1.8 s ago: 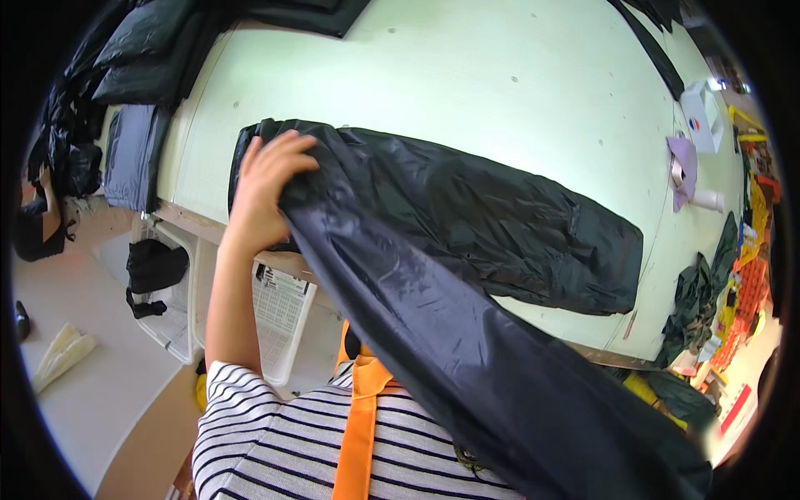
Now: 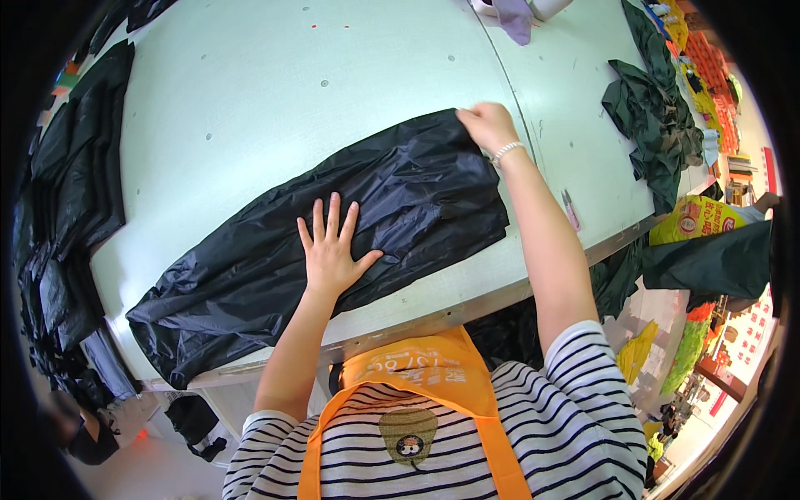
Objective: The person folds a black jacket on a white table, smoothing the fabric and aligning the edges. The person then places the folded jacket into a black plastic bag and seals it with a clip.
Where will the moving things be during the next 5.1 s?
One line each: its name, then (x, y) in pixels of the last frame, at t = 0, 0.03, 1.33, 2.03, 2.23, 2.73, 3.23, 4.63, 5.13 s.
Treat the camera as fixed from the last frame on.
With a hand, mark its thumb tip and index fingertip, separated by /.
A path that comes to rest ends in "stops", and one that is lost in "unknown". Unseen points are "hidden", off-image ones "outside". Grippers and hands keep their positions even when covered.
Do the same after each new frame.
black rain pants: (338, 237) (339, 237) (264, 285) (262, 279) (261, 278) (241, 290) (169, 335) stops
folded black jacket: hidden hidden hidden hidden hidden hidden hidden (261, 290) (237, 298)
left hand: (379, 253)/(354, 205) (380, 253)/(356, 204) (257, 235)/(281, 230) (262, 239)/(273, 242) (257, 244)/(269, 244) (236, 247)/(252, 248) (260, 328)/(223, 268) (253, 309)/(235, 273) (165, 319)/(146, 313)
right hand: (458, 111)/(469, 127) (464, 115)/(473, 129) (289, 262)/(309, 199) (319, 224)/(317, 192) (305, 196)/(302, 166) (309, 242)/(294, 209) (282, 273)/(272, 240) (321, 296)/(324, 281) (247, 316)/(220, 285)

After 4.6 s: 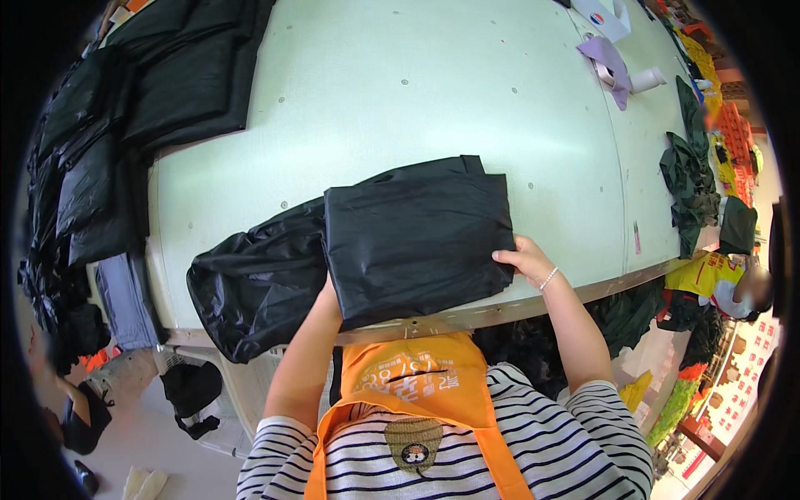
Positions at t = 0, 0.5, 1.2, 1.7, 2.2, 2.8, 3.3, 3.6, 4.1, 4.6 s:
black rain pants: (281, 269) (281, 269) (293, 272) (276, 293) stops
pink thread snips: (636, 237) (636, 237) (636, 237) (636, 237) (636, 237) (636, 237) (633, 226) (632, 220) (447, 235) (309, 287)
left hand: (393, 268)/(386, 226) (260, 261)/(231, 249) (227, 338)/(238, 335) (288, 297)/(276, 291) (323, 290)/(320, 291) (325, 281)/(322, 278) (263, 345)/(264, 337) (285, 333)/(282, 324) (366, 306)/(345, 287) (343, 279)/(340, 277)
right hand: (495, 259)/(488, 249) (420, 266)/(406, 225) (411, 262)/(397, 225) (416, 255)/(401, 221) (416, 256)/(403, 219) (416, 261)/(404, 223) (638, 216)/(649, 210) (627, 227)/(629, 231) (458, 213)/(446, 216) (331, 279)/(330, 261)

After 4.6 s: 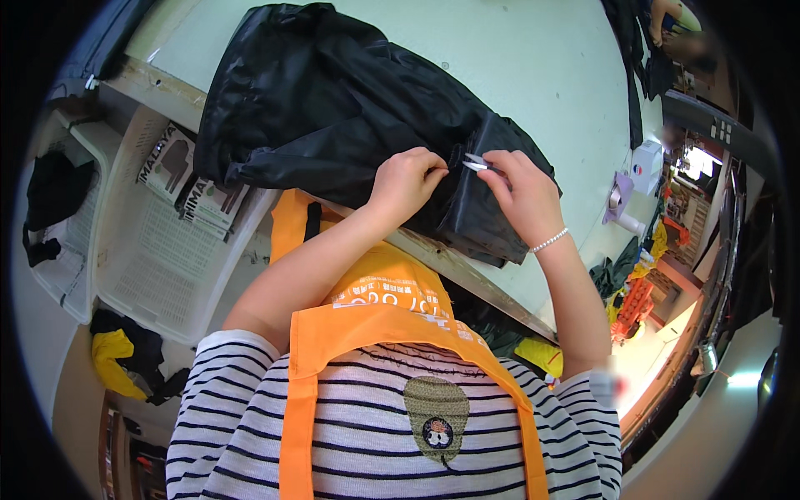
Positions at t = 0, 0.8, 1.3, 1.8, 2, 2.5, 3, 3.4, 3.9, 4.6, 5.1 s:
folded black jacket: (498, 194) (498, 194) (501, 172) (507, 174) (506, 173) (503, 182) (497, 187) (500, 186) (500, 190) (497, 207) (497, 207)
pink thread snips: (479, 164) (449, 169) (490, 177) (496, 181) (501, 180) (511, 176) (516, 177) (523, 179) (519, 180) (463, 184) (459, 187)
left hand: (443, 172)/(441, 168) (434, 163)/(430, 162) (452, 175)/(450, 171) (449, 163)/(445, 161) (452, 167)/(448, 163) (459, 171)/(458, 168) (452, 166)/(449, 164) (461, 178)/(462, 171) (452, 175)/(451, 168) stops
right hand: (484, 172)/(489, 158) (463, 170)/(471, 163) (459, 192)/(485, 179) (467, 189)/(484, 177) (476, 189)/(491, 177) (490, 188)/(500, 174) (496, 188)/(506, 175) (508, 187)/(515, 176) (498, 188)/(506, 175) (476, 178)/(482, 167) (468, 179)/(482, 175)

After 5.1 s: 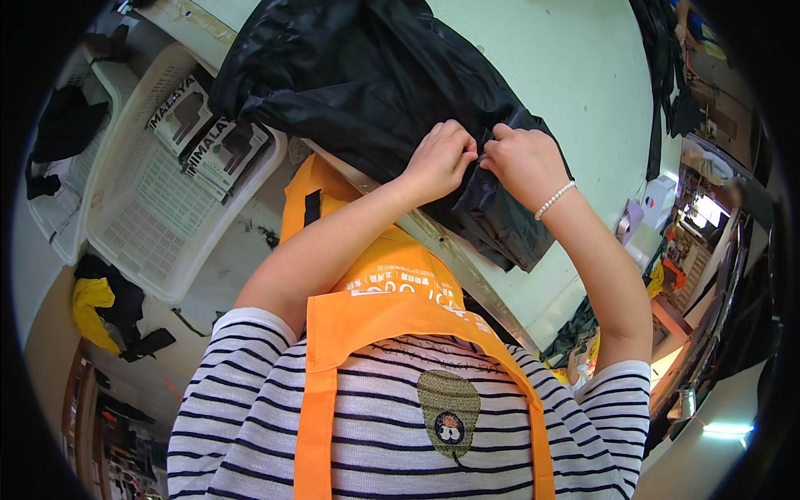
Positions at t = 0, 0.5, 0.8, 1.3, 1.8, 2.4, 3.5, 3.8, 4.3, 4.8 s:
black rain pants: (372, 90) (372, 90) (372, 90) (359, 78) (471, 71) (474, 151) (447, 174) (445, 181) (463, 157) (462, 61)
pink thread snips: (482, 157) (486, 153) (575, 203) (560, 261) (548, 296) stops
left hand: (470, 155)/(467, 150) (471, 152)/(466, 149) (318, 234)/(300, 246) (256, 83)/(259, 91) (475, 188)/(465, 158) (479, 234)/(488, 238) (469, 257)/(419, 223) (459, 273)/(428, 246) (447, 207)/(418, 178) (458, 173)/(462, 134)
right hand: (487, 163)/(503, 161) (490, 162)/(502, 152) (567, 209)/(572, 201) (554, 260)/(569, 258) (485, 195)/(513, 162) (590, 194)/(585, 176) (534, 202)/(539, 194) (525, 210)/(525, 201) (507, 222)/(548, 206) (434, 124)/(490, 82)

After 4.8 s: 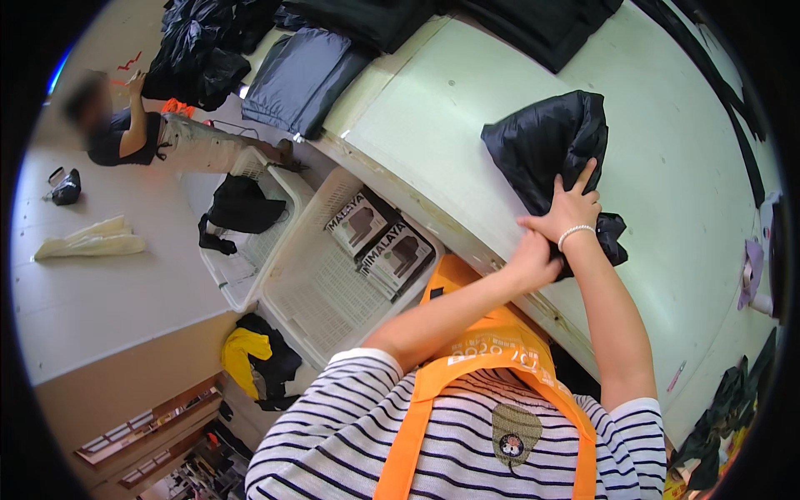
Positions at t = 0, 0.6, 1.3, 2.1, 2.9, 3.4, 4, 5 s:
black rain pants: (556, 162) (555, 172) (654, 314) (542, 300) (559, 253) (546, 310) (548, 306) (562, 228)
black zippered bag: (300, 81) (294, 82) (565, 188) (588, 178) (592, 171) (592, 200) (660, 264) (623, 182)
left hand: (558, 257)/(557, 224) (339, 105)/(340, 87) (558, 266)/(564, 254) (571, 205)/(568, 201) (508, 205)/(499, 216) (588, 272)/(575, 244) (572, 333)/(601, 311) (559, 262)/(560, 237)
right hand: (530, 221)/(563, 175) (538, 220)/(557, 176) (643, 333)/(650, 324) (555, 376)/(566, 336) (565, 298)/(582, 273) (556, 277)/(569, 272) (576, 256)/(580, 241) (599, 188)/(601, 204)

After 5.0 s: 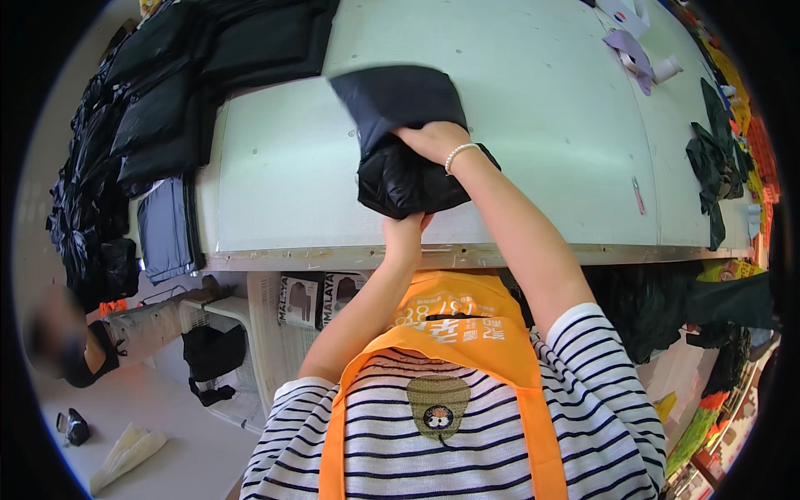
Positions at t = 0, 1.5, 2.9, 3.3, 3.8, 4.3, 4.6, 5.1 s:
black rain pants: (412, 181) (455, 121) (477, 148) (459, 137) (504, 145) hidden hidden hidden
black zippered bag: (402, 106) (398, 103) (423, 118) (427, 118) (451, 129) (453, 135) (448, 134) (457, 141)
left hand: (423, 209)/(409, 190) (424, 163)/(464, 138) (458, 182)/(475, 162) (463, 164)/(482, 134) (471, 199)/(498, 183) (481, 219)/(508, 191) (487, 209)/(503, 189) (489, 199)/(519, 166)
right hand: (394, 129)/(421, 135) (448, 170)/(439, 174) (471, 216)/(470, 202) (450, 207)/(449, 205) (497, 206)/(496, 207) (508, 209)/(507, 208) (499, 224)/(498, 224) (499, 209)/(505, 215)

